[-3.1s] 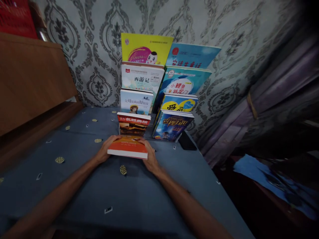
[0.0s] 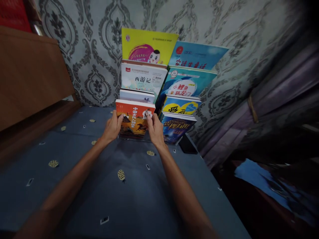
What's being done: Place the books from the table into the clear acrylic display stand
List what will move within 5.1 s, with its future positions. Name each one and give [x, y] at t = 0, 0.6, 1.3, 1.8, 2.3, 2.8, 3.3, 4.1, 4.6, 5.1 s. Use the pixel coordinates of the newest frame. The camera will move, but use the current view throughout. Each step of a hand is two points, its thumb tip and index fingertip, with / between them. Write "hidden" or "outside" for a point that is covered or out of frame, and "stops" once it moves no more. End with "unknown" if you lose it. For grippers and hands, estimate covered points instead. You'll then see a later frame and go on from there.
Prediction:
orange paperback book with horses on the cover: [135, 119] [135, 119] [135, 120] [135, 119] [135, 119] [134, 122] [134, 123] stops
left hand: [123, 114]/[122, 114] [122, 114]/[122, 115] [123, 114]/[121, 105] [122, 114]/[119, 102] [122, 115]/[119, 103] [121, 116]/[119, 104] [121, 118]/[122, 116] [123, 116]/[123, 106] [120, 112]/[119, 107] [119, 112]/[122, 108]
right hand: [148, 115]/[145, 117] [148, 116]/[146, 117] [148, 117]/[146, 118] [148, 117]/[146, 118] [149, 117]/[147, 119] [147, 120]/[145, 122] [146, 121]/[145, 123] [145, 119]/[145, 108] [148, 114]/[149, 109] [149, 112]/[147, 110]

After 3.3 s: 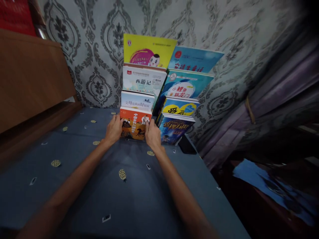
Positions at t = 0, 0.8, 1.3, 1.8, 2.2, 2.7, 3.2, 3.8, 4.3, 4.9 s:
left hand: [122, 119]/[123, 117] [124, 117]/[125, 107] [121, 113]/[120, 108] [120, 113]/[123, 110] [121, 107]/[122, 112] [120, 107]/[122, 113] [119, 116]/[122, 112] [121, 118]/[125, 108] [123, 117]/[126, 107] [122, 119]/[121, 112]
right hand: [146, 122]/[146, 124] [146, 120]/[145, 109] [149, 114]/[149, 110] [150, 113]/[147, 111] [151, 110]/[149, 107] [149, 113]/[150, 109] [146, 123]/[149, 116] [145, 120]/[153, 109] [147, 131]/[152, 120] [143, 133]/[146, 123]

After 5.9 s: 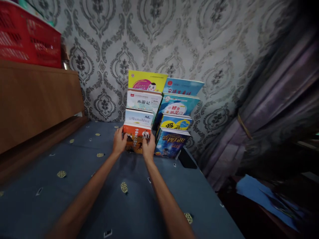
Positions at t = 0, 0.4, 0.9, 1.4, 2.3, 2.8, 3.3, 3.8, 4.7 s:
left hand: [126, 133]/[126, 126] [126, 127]/[125, 117] [128, 127]/[127, 115] [130, 119]/[128, 110] [128, 117]/[129, 109] [132, 131]/[137, 124] [129, 116]/[130, 107] [129, 107]/[131, 100] [125, 97]/[131, 86]
right hand: [144, 138]/[147, 130] [144, 128]/[149, 120] [143, 126]/[148, 121] [145, 121]/[150, 114] [151, 118]/[151, 114] [149, 131]/[147, 125] [151, 121]/[152, 112] [152, 114]/[154, 107] [149, 104]/[149, 93]

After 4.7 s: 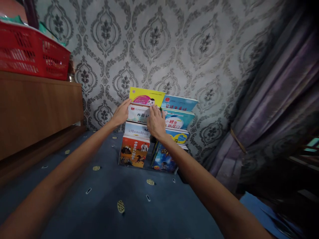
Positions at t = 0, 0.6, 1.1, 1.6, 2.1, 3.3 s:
left hand: [126, 110]/[132, 100] [126, 114]/[131, 109] [127, 110]/[132, 103] [132, 95]/[134, 85] [145, 106]/[153, 101] [163, 113]/[168, 112]
right hand: [149, 118]/[149, 107] [149, 119]/[148, 107] [148, 117]/[149, 106] [155, 99]/[153, 89] [176, 105]/[171, 100] [181, 118]/[176, 110]

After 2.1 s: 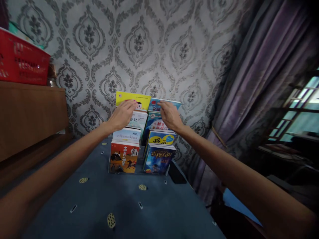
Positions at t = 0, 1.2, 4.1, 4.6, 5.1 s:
left hand: [132, 110]/[139, 105] [150, 116]/[155, 114] [149, 138]/[151, 127] [153, 135]/[157, 129] [153, 132]/[156, 131]
right hand: [161, 108]/[156, 103] [167, 120]/[162, 112] unknown

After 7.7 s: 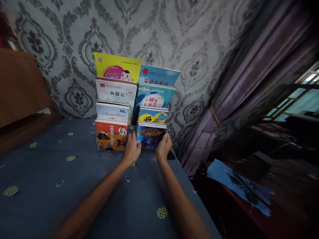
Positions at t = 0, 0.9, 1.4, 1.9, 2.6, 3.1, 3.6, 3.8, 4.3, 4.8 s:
left hand: [139, 142]/[136, 129] [142, 132]/[138, 117] [140, 139]/[137, 123] [139, 137]/[140, 120] [139, 134]/[146, 124] [111, 125]/[114, 119] [111, 124]/[114, 119] [111, 124]/[114, 119] [108, 114]/[112, 105] [108, 109]/[112, 101]
right hand: [166, 133]/[163, 128] [167, 121]/[160, 120] [167, 130]/[160, 128] [163, 131]/[163, 123] [152, 132]/[151, 124] [124, 134]/[121, 122] [123, 132]/[121, 121] [123, 132]/[121, 121] [121, 124]/[118, 114] [121, 121]/[118, 112]

